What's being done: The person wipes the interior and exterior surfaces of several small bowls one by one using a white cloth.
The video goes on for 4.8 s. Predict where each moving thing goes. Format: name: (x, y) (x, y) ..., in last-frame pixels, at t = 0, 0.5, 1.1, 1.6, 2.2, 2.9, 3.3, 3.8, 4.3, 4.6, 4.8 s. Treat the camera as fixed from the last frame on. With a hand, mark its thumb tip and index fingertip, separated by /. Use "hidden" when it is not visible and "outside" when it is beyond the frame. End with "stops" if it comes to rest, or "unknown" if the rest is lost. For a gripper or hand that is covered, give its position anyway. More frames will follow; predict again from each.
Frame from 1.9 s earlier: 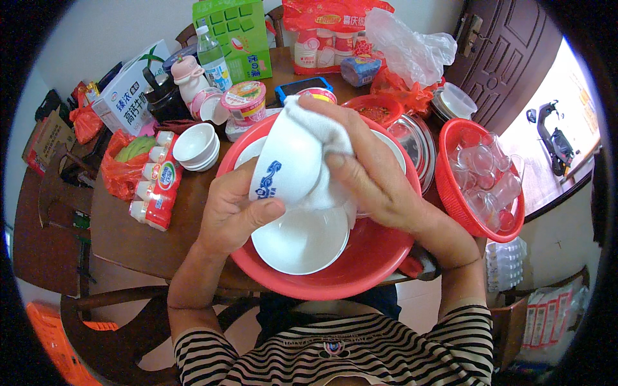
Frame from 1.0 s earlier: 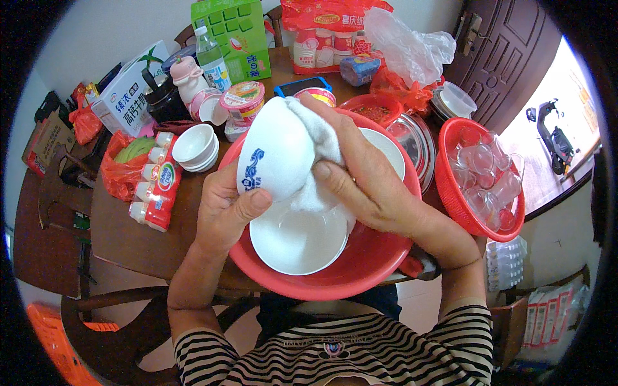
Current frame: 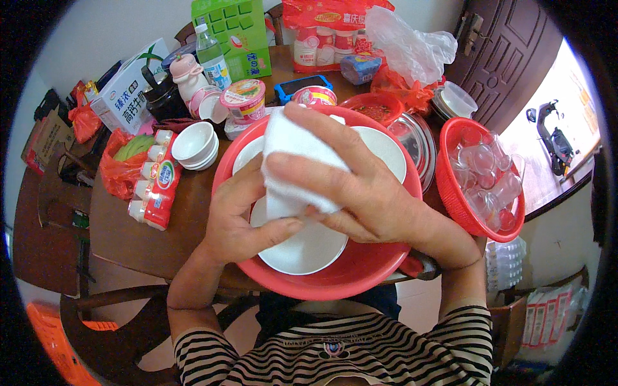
small white bowl with blue pattern: (290, 174) (300, 170) (290, 184) (292, 165) (303, 193) (284, 168) (287, 172) (286, 177) (284, 175) (287, 178) (278, 177)
white cloth: (301, 159) (342, 149) (307, 130) (338, 169) (347, 97) (324, 138) (314, 167) (297, 142) (321, 153) (293, 153) (311, 188)
left hand: (295, 225)/(295, 172) (293, 231)/(304, 185) (286, 219)/(297, 166) (286, 215)/(300, 169) (293, 230)/(314, 189) (275, 205)/(296, 161) (282, 218)/(297, 169) (283, 226)/(294, 172) (286, 220)/(298, 173) (274, 223)/(286, 168) (286, 226)/(296, 174)
right hand: (310, 209)/(279, 165) (338, 153)/(313, 109) (324, 196)/(287, 177) (345, 164)/(328, 139) (382, 38)/(371, 9) (322, 167)/(306, 121) (316, 182)/(294, 145) (308, 217)/(281, 203) (319, 199)/(299, 145) (316, 212)/(282, 197) (318, 197)/(295, 167)

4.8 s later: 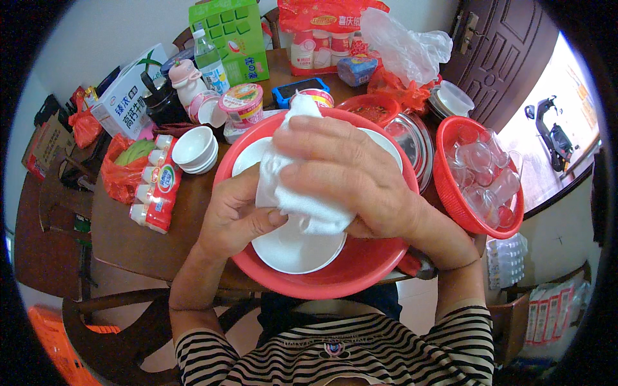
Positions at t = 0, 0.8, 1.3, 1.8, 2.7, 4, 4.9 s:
small white bowl with blue pattern: (275, 179) (291, 171) (285, 180) (287, 166) (285, 174) (288, 181) (295, 179)
white cloth: (307, 188) (336, 136) (292, 156) (325, 143) (324, 161) (330, 169) (341, 143)
left hand: (284, 226)/(293, 176) (281, 233)/(292, 182) (270, 220)/(275, 157) (278, 211)/(294, 168) (285, 224)/(285, 153) (279, 226)/(297, 186) (282, 226)/(299, 189)
right hand: (314, 198)/(291, 168) (332, 168)/(312, 115) (302, 217)/(280, 213) (326, 169)/(307, 120) (320, 188)/(302, 133) (323, 195)/(300, 150) (341, 168)/(313, 123)

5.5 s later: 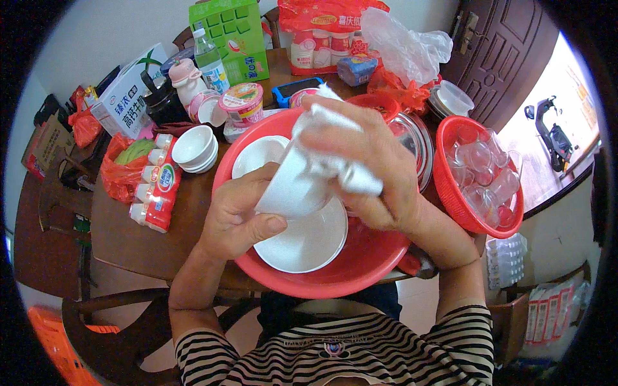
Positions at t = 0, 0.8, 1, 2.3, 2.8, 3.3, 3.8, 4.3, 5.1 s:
small white bowl with blue pattern: (295, 181) (298, 173) (292, 176) (291, 176) (281, 187) (272, 201) (274, 195) (272, 201) (270, 204)
white cloth: (336, 156) (347, 133) (334, 157) (342, 143) (347, 184) (317, 207) (317, 197) (321, 193) (309, 180)
left hand: (284, 228)/(300, 189) (281, 226)/(296, 185) (284, 222)/(299, 183) (273, 224)/(289, 181) (266, 231)/(275, 167) (286, 245)/(286, 192) (269, 227)/(277, 169) (274, 234)/(282, 172) (288, 234)/(290, 175)
right hand: (332, 183)/(312, 141) (346, 147)/(317, 108) (327, 177)/(310, 130) (336, 184)/(307, 129) (323, 209)/(293, 141) (312, 205)/(279, 195) (309, 240)/(280, 161) (320, 210)/(281, 168) (306, 217)/(271, 185)

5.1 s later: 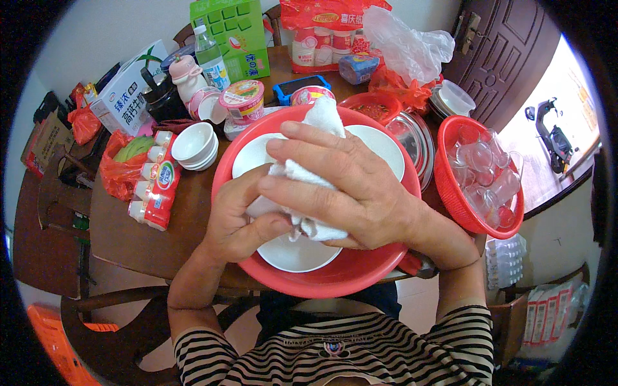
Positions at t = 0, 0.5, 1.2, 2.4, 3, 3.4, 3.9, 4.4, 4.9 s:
small white bowl with blue pattern: (270, 203) (274, 195) (269, 199) (275, 195) (277, 223) (279, 207) (278, 210) (276, 206) (279, 188)
white cloth: (311, 179) (322, 178) (325, 183) (338, 190) (324, 216) (327, 182) (325, 196) (323, 197) (335, 165)
left hand: (290, 234)/(291, 174) (272, 222)/(279, 166) (259, 227)/(277, 172) (255, 229)/(279, 169) (290, 252)/(293, 197) (281, 246)/(287, 189) (279, 249)/(287, 189) (287, 238)/(288, 189) (269, 234)/(276, 169)
right hand: (308, 216)/(272, 184) (319, 201)/(286, 144) (318, 212)/(282, 151) (325, 220)/(290, 129) (317, 212)/(277, 192) (313, 211)/(284, 142) (313, 209)/(279, 157) (307, 211)/(279, 154) (320, 178)/(295, 114)

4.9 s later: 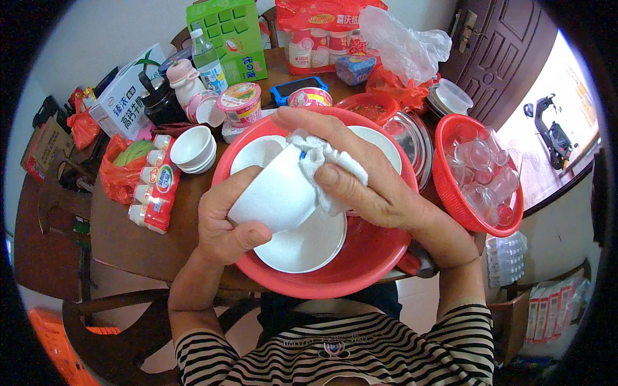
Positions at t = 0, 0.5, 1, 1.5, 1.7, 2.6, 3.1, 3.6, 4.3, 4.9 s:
small white bowl with blue pattern: (275, 190) (264, 203) (274, 201) (274, 218) (278, 205) (267, 202) (282, 191) (309, 174) (301, 177) (299, 170)
white cloth: (330, 166) (313, 164) (331, 199) (317, 208) (322, 189) (332, 179) (337, 174) (363, 166) (337, 193) (323, 150)
left hand: (266, 236)/(273, 171) (282, 229)/(281, 169) (260, 238)/(277, 178) (276, 234)/(285, 193) (271, 229)/(287, 196) (282, 221)/(291, 172) (251, 218)/(278, 176) (303, 174)/(323, 157) (301, 170)/(320, 155) (290, 165)/(312, 141)
right hand: (316, 179)/(290, 115) (301, 212)/(264, 180) (309, 223)/(278, 134) (305, 230)/(265, 188) (311, 213)/(287, 150) (304, 219)/(280, 189) (318, 192)/(296, 132) (336, 207)/(312, 127) (311, 215)/(326, 178) (326, 161)/(311, 130)

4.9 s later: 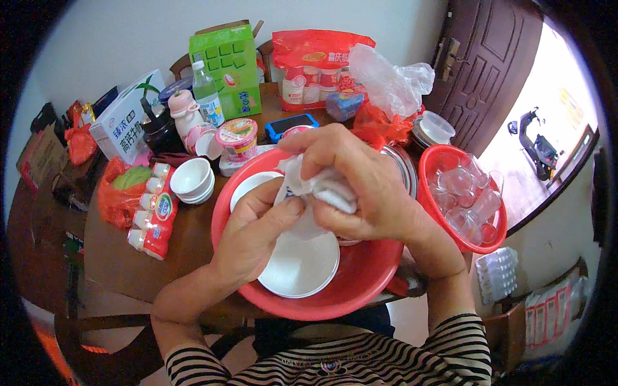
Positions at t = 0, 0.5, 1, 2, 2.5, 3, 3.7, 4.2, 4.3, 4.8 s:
small white bowl with blue pattern: (299, 205) (304, 208) (309, 212) (298, 212) (321, 193) (293, 205) (315, 200) (319, 214) (324, 213) (300, 220)
white cloth: (321, 188) (297, 198) (348, 213) (340, 203) (360, 167) (334, 217) (364, 172) (356, 183) (360, 179) (329, 214)
left hand: (293, 201)/(310, 180) (305, 217)/(317, 193) (315, 225)/(326, 192) (319, 227)/(323, 196) (311, 223)/(318, 185) (308, 219)/(313, 181) (314, 232)/(314, 186) (324, 250)/(327, 199) stops
right hand: (323, 197)/(312, 172) (310, 206)/(301, 193) (328, 190)/(312, 175) (318, 198)/(324, 181) (348, 140)/(324, 144) (315, 200)/(303, 180) (347, 172)/(336, 156) (336, 173)/(327, 171) (340, 152)/(327, 163) (306, 219)/(320, 189)

